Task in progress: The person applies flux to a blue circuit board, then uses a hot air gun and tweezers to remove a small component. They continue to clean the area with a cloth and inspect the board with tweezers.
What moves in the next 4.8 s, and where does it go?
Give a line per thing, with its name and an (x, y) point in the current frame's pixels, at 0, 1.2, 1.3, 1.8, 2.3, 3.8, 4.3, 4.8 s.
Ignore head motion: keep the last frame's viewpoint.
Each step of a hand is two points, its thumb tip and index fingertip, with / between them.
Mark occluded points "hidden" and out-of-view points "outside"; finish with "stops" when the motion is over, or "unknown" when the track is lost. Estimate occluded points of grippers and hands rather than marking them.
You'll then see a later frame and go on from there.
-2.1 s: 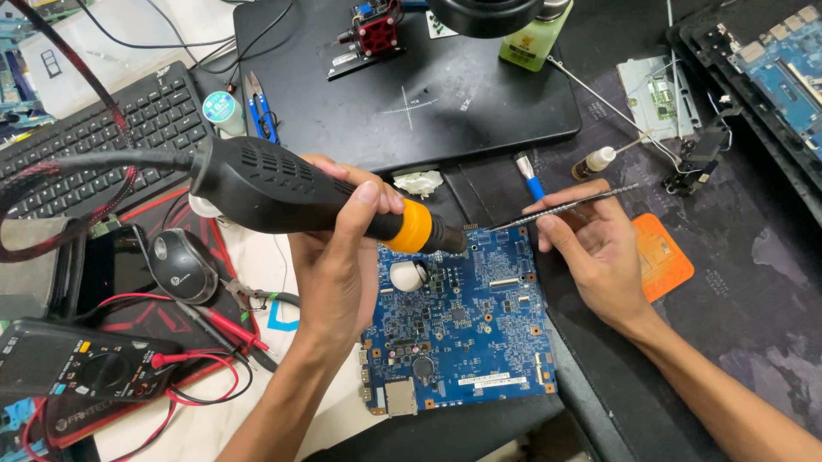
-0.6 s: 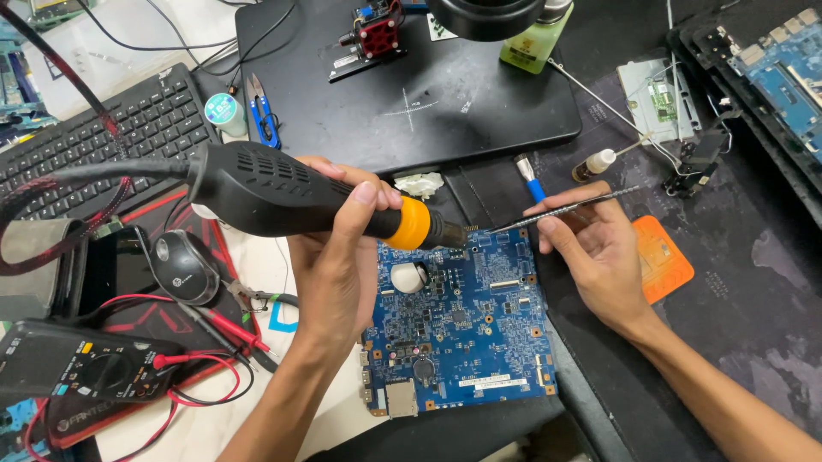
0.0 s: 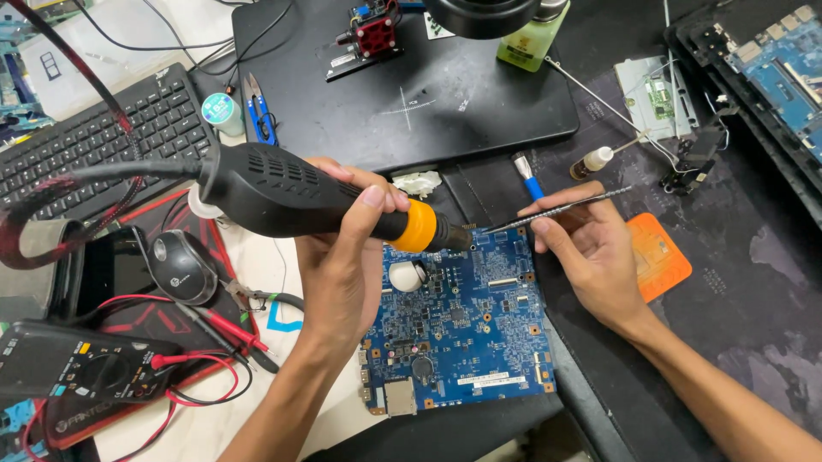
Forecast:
black and orange hot air gun: (321, 201) (315, 201) (315, 202) (310, 200) (311, 200) (309, 201) (296, 197) (344, 210)
metal tweezers: (557, 209) (534, 225) (534, 225) (534, 227) (534, 227) (535, 227) (582, 209) (711, 227)
tiny black chip: hidden hidden hidden hidden hidden hidden (477, 222) (616, 254)
left hand: (377, 198)/(344, 172) (372, 195)/(337, 171) (372, 197)/(338, 171) (367, 194)/(332, 169) (367, 194)/(332, 169) (363, 195)/(330, 172) (353, 187)/(320, 168) (400, 208)/(375, 186)
right hand: (540, 226)/(546, 206) (520, 239)/(521, 219) (520, 239)/(520, 219) (521, 241)/(519, 221) (521, 241)/(518, 222) (521, 240)/(520, 222) (578, 221)/(585, 200) (700, 239)/(710, 219)

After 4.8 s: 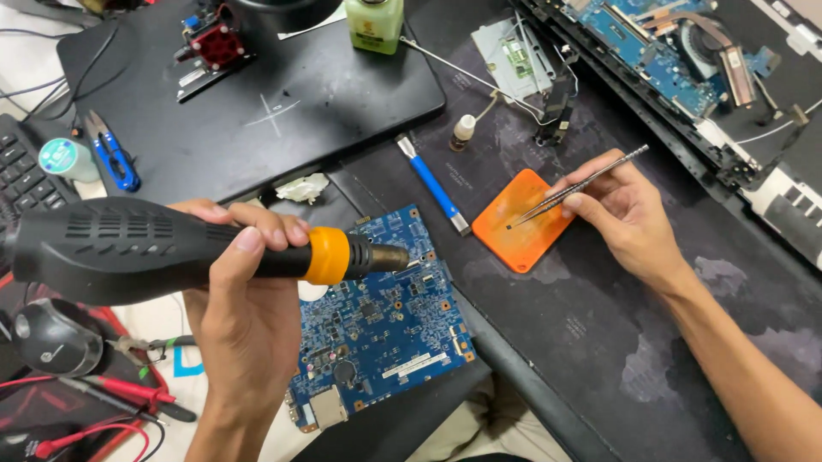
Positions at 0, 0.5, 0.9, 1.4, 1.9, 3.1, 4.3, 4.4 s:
black and orange hot air gun: (186, 253) (188, 252) (194, 253) (186, 254) (121, 251) (140, 246) stops
metal tweezers: (578, 186) (610, 223) (625, 201) (628, 204) (553, 188) (459, 186) stops
orange square pad: (524, 221) (524, 227) (524, 230) (529, 243) stops
tiny black chip: (509, 227) (527, 252) (542, 216) (543, 221) hidden hidden hidden hidden
left hand: (253, 237)/(221, 219) (253, 235)/(221, 221) (254, 242)/(226, 233) (243, 245)/(216, 234) (197, 226)/(155, 217) (212, 228)/(173, 215) (212, 231)/(167, 211) (213, 230)/(173, 216)
right hand: (572, 198)/(575, 179) (597, 234)/(604, 217) (611, 211)/(624, 195) (616, 213)/(626, 194) (535, 204)/(552, 181) (442, 200)/(455, 180) stops

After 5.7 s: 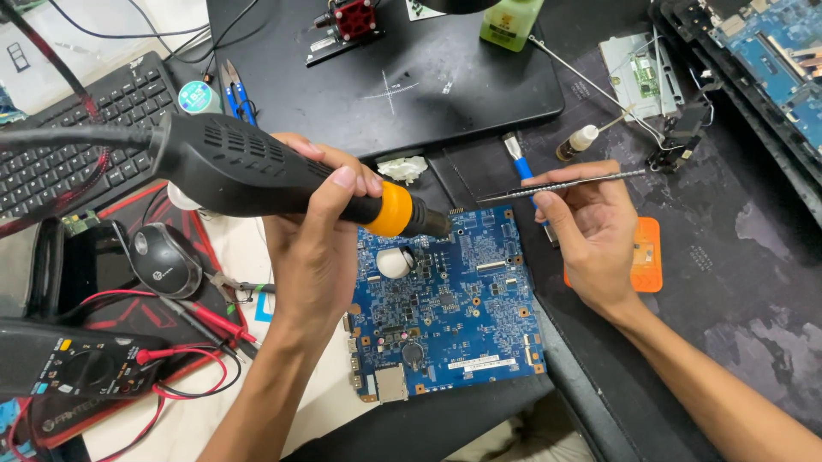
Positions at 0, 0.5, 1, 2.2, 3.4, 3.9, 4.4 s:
black and orange hot air gun: (286, 180) (278, 181) (278, 181) (351, 231) (328, 266) (68, 278) (85, 253)
metal tweezers: (563, 185) (523, 208) (519, 210) (744, 254) (730, 264) (550, 285) (429, 167)
left hand: (346, 176)/(313, 159) (340, 175)/(306, 152) (338, 175)/(305, 159) (400, 235)/(377, 217) (226, 386)/(343, 217) outside/(72, 158) (209, 219)/(157, 205)
right hand: (540, 199)/(556, 178) (506, 222)/(508, 202) (503, 225)/(501, 206) (727, 261)/(749, 245) (701, 272)/(731, 256) (522, 294)/(534, 274) (422, 184)/(425, 165)

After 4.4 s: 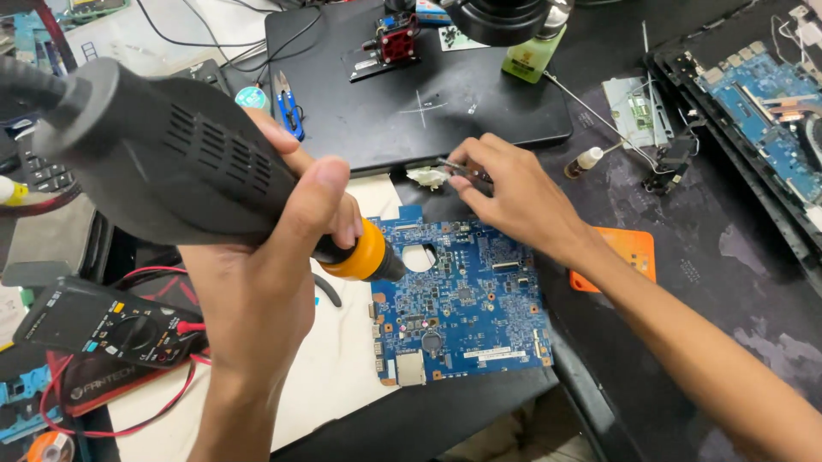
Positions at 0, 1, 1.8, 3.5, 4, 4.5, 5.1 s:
black and orange hot air gun: (238, 186) (166, 179) (295, 216) (215, 102) hidden hidden hidden
metal tweezers: (465, 171) (449, 166) (569, 196) (563, 229) (589, 220) (590, 223) (610, 210)
left hand: (332, 171)/(293, 156) (259, 154)/(227, 149) (374, 195)/(334, 180) (131, 112)/(213, 41) unknown
right hand: (457, 185)/(461, 169) (461, 178)/(445, 162) (531, 227)/(534, 230) (529, 241)/(523, 243) (564, 233)/(551, 243) (564, 241)/(558, 241) (572, 243)/(571, 228)

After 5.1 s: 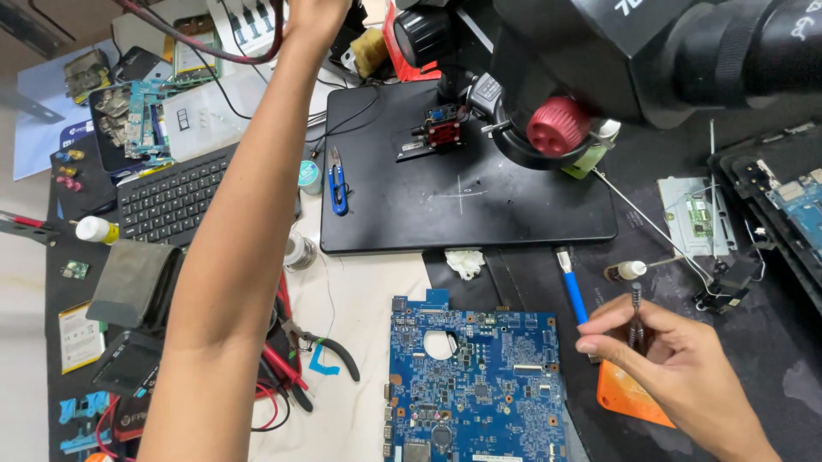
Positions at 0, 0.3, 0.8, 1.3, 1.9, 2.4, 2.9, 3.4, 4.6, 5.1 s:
metal tweezers: (637, 318) (641, 317) (640, 305) (639, 308) (601, 343) (586, 356) (603, 333) (623, 321) (598, 402) (650, 117)
right hand: (593, 348)/(593, 331) (599, 345)/(601, 332) (599, 335)/(599, 320) (600, 327)/(587, 317) (556, 368)/(559, 357) (558, 375)/(557, 363) (594, 365)/(584, 320) (617, 333)/(629, 308) (570, 404)/(585, 391) (667, 115)/(678, 113)

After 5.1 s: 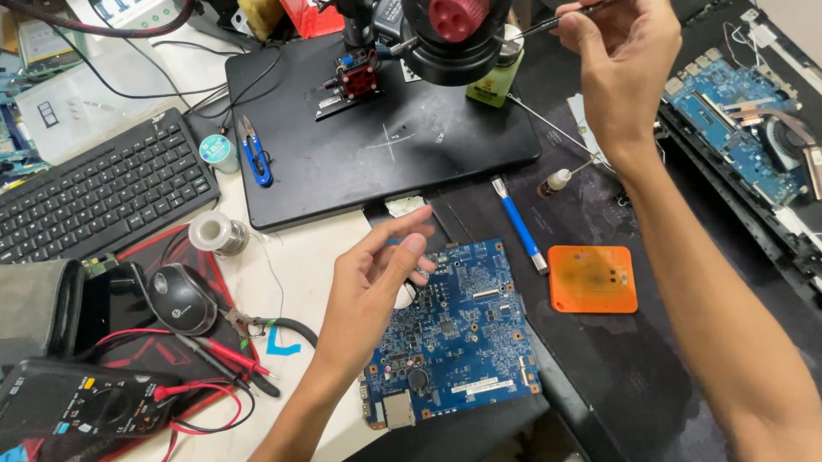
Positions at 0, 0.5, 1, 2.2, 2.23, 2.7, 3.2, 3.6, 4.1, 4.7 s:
metal tweezers: (559, 19) (556, 21) (559, 20) (523, 242) (516, 246) (508, 252) stops
left hand: (420, 242)/(428, 209) (387, 253)/(374, 222) (383, 283)/(359, 250) stops
right hand: (572, 15)/(582, 10) (565, 18)/(573, 9) (562, 16)/(568, 6) (512, 248)/(520, 236) (507, 253)/(513, 242) (499, 260)/(504, 248) stops

